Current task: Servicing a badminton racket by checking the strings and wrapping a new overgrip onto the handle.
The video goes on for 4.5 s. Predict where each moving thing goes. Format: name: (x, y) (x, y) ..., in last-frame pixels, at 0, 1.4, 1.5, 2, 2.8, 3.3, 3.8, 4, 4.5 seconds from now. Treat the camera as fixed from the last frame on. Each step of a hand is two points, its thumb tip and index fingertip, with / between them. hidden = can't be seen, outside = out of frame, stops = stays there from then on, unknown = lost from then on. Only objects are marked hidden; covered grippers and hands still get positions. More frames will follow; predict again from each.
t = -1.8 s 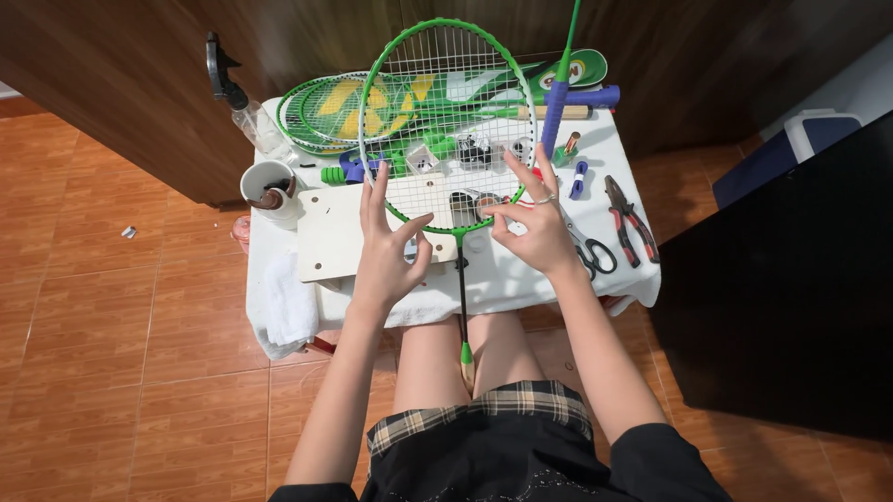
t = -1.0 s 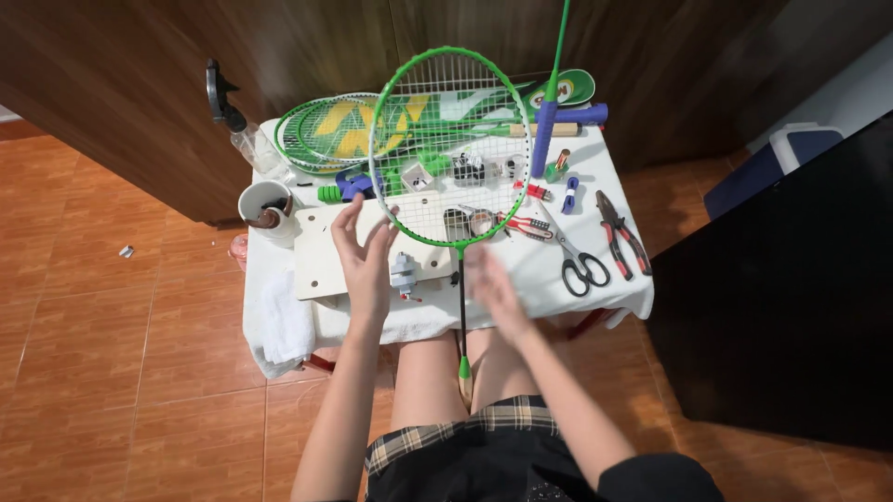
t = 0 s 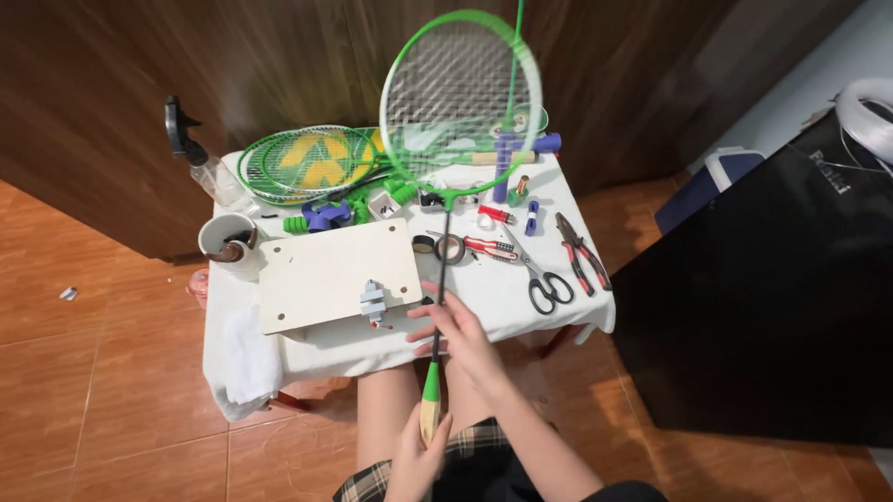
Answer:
green and white badminton racket with black shaft and bare wooden handle: (448, 220) (407, 256) (404, 256) (405, 262) (416, 270) (419, 272) (420, 274) (417, 272) (428, 267)
pliers with red and black handles: (578, 251) (582, 245) (578, 244) (604, 253) (460, 287) (461, 289) (459, 292) (459, 292) (467, 287)
left hand: (450, 419)/(446, 407) (424, 432)/(417, 451) (421, 434)/(415, 450) (415, 440)/(408, 462) (410, 455)/(409, 468) (388, 460)/(373, 445) (365, 472)/(354, 443) (360, 474)/(348, 448) (395, 462)/(393, 444)
right hand: (436, 306)/(423, 286) (599, 268)/(610, 260) (592, 259)/(603, 251) (606, 239)/(601, 258) (474, 290)/(473, 299) (471, 288)/(470, 297) (457, 286)/(465, 305) (455, 277)/(465, 302) (472, 282)/(466, 293)

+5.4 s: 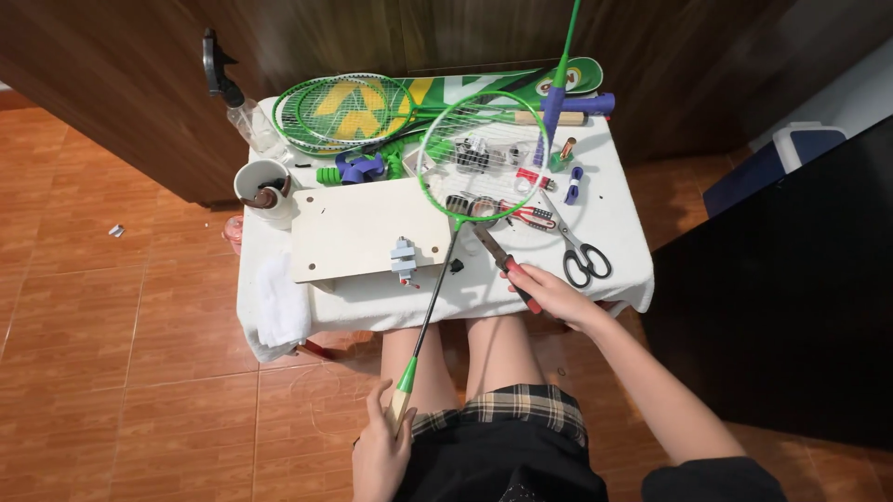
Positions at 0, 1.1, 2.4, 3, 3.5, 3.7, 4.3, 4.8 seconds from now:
green and white badminton racket with black shaft and bare wooden handle: (453, 237) (444, 234) (453, 155) (452, 181) (451, 185) (452, 186) (426, 152) (424, 117)
pliers with red and black handles: (508, 265) (479, 249) (470, 296) (465, 299) (468, 292) (469, 288) (552, 289) (627, 229)
left hand: (411, 410)/(383, 378) (391, 425)/(385, 406) (410, 322)/(401, 313) (411, 347)/(401, 326) (410, 347)/(399, 327) (410, 346)/(396, 319) (408, 349)/(398, 319) (439, 364)/(434, 349)
right hand: (512, 271)/(502, 271) (474, 253)/(479, 268) (473, 305)/(481, 322) (470, 303)/(478, 318) (467, 290)/(488, 310) (467, 287)/(493, 309) (567, 296)/(556, 304) (617, 239)/(635, 239)

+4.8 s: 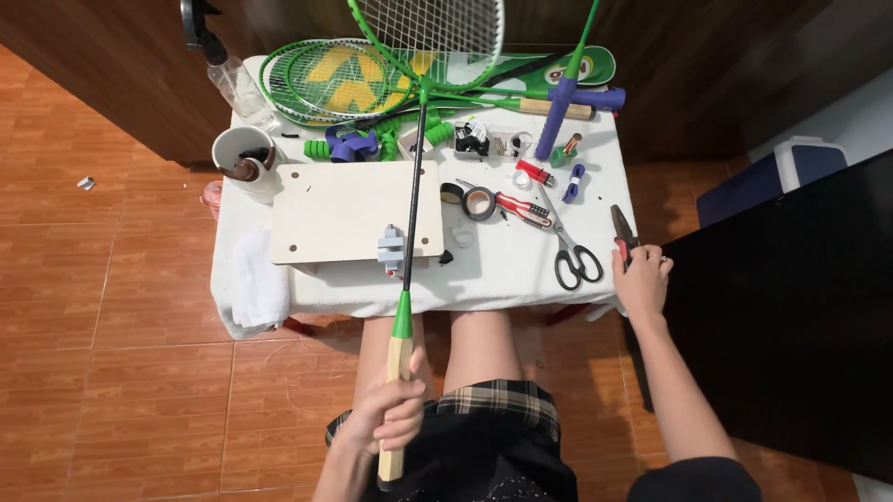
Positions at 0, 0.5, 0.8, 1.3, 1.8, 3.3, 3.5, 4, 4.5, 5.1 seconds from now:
green and white badminton racket with black shaft and bare wooden handle: (423, 117) (448, 102) (452, 102) (429, 173) (419, 183) (397, 186) (391, 183) (397, 174) (403, 170) (397, 166)
purple overgrip strip: (573, 183) (573, 183) (573, 183) (573, 183) (573, 183) (565, 194) (569, 201) (554, 291) (504, 298) (448, 318)
white paper label band: (575, 180) (575, 180) (575, 180) (575, 180) (575, 180) (565, 194) (569, 203) (554, 293) (504, 300) (450, 319)
left hand: (419, 385)/(415, 368) (454, 364)/(448, 351) (460, 351)/(440, 312) (452, 380)/(449, 380) (446, 370)/(446, 369) (429, 355)/(435, 345) (423, 346)/(436, 331) (416, 326)/(428, 323) (416, 345)/(414, 327) (445, 330)/(453, 294)
right hand: (614, 254)/(632, 255) (523, 258)/(516, 237) (436, 284)/(425, 269) (434, 308)/(421, 294) (425, 316)/(427, 285) (562, 201)/(560, 193) (566, 213)/(563, 203) (560, 313)/(559, 298) (519, 320)/(513, 306) (479, 334)/(481, 320)

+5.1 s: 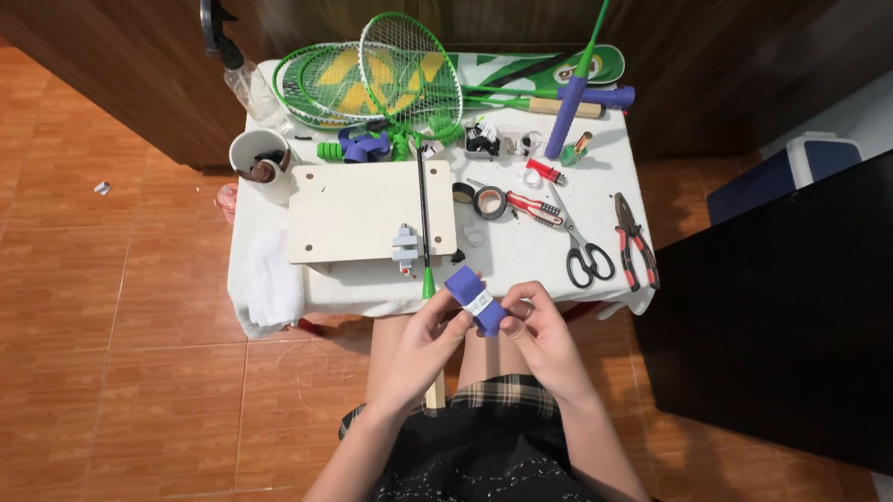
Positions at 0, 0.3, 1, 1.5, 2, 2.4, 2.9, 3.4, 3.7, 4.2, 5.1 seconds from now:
white paper label band: (479, 303) (482, 295) (482, 282) (486, 285) (488, 288) (489, 291) (493, 294) stops
left hand: (471, 314)/(477, 280) (467, 302)/(468, 276) (467, 309)/(461, 283) (481, 318)/(469, 294) (485, 322)/(469, 303) (487, 328)/(470, 304) (488, 333)/(473, 301) (491, 335)/(473, 306) stops
right hand: (504, 319)/(505, 306) (490, 314)/(514, 272) (483, 309)/(489, 294) (491, 301)/(504, 295) (498, 299)/(504, 300) (499, 301)/(509, 299) (504, 303)/(515, 300) (502, 304)/(513, 307) (503, 308)/(514, 305) (505, 310)/(514, 308) (514, 305)/(515, 304)

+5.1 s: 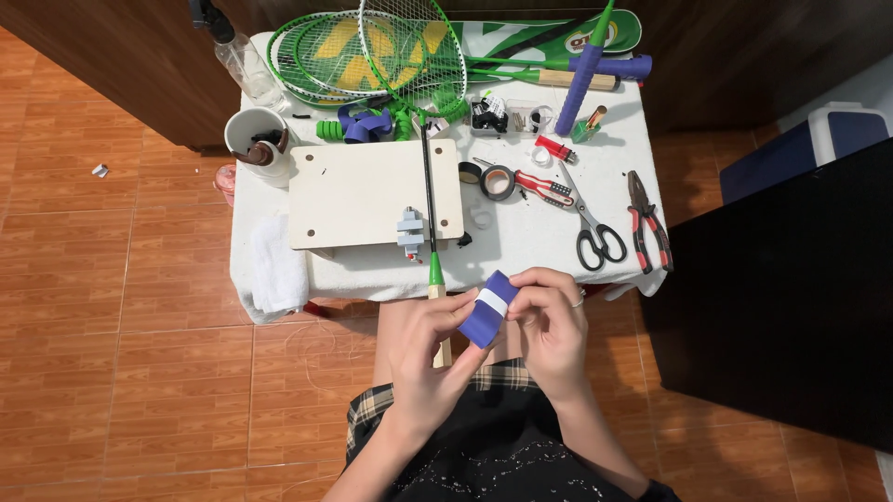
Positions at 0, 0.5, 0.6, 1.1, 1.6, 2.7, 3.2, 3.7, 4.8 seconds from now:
purple overgrip strip: (488, 308) (487, 309) (487, 309) (481, 306) (477, 306) (484, 309) (447, 294) (456, 289) (506, 283)
white paper label band: (493, 301) (492, 305) (491, 305) (488, 304) (483, 307) (490, 314) (466, 320) (470, 306) (518, 287)
left hand: (491, 337)/(469, 311) (490, 339)/(464, 319) (491, 337)/(465, 318) (486, 336)/(463, 313) (482, 327)/(456, 316) (494, 335)/(476, 306) (425, 290)/(437, 297) (435, 282)/(454, 290) (489, 269)/(500, 280)
right hand: (516, 300)/(516, 300) (515, 304)/(514, 305) (516, 305)/(516, 308) (507, 308)/(513, 303) (503, 308)/(507, 311) (493, 312)/(510, 319) (476, 329)/(484, 337) (491, 362)/(492, 363) (510, 309)/(542, 249)

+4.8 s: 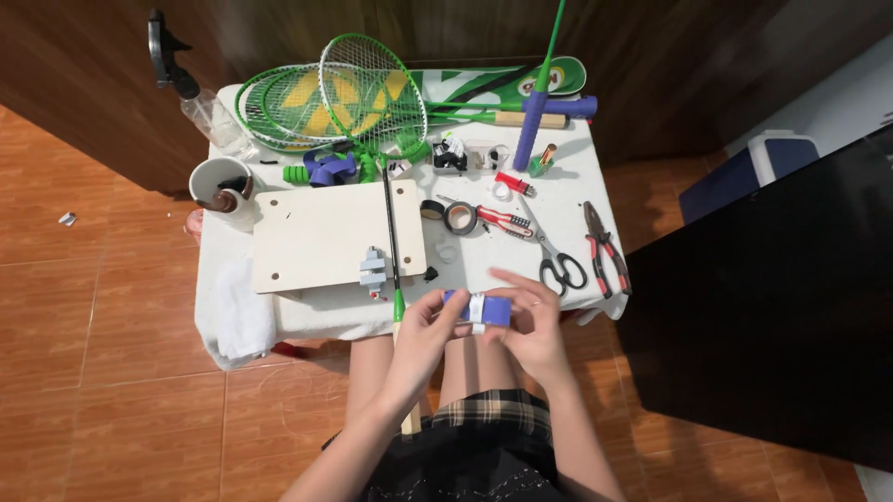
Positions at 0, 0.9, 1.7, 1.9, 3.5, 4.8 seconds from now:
green and white badminton racket with black shaft and bare wooden handle: (386, 179) (386, 179) (386, 179) (386, 179) (377, 197) outside
purple overgrip strip: (477, 308) (386, 296) (440, 314) (503, 319) (610, 314) (481, 276)
white paper label band: (477, 311) (557, 213) (575, 215) stops
left hand: (459, 295)/(472, 305) (377, 304)/(376, 291) (418, 338)/(426, 310) (412, 376)/(406, 322) (418, 335)/(417, 330) (461, 272)/(450, 254)
right hand: (481, 333)/(509, 274) (547, 222)/(556, 205) (461, 319)/(465, 301) (556, 304)/(560, 299) outside/(870, 201) (419, 178)/(417, 167)

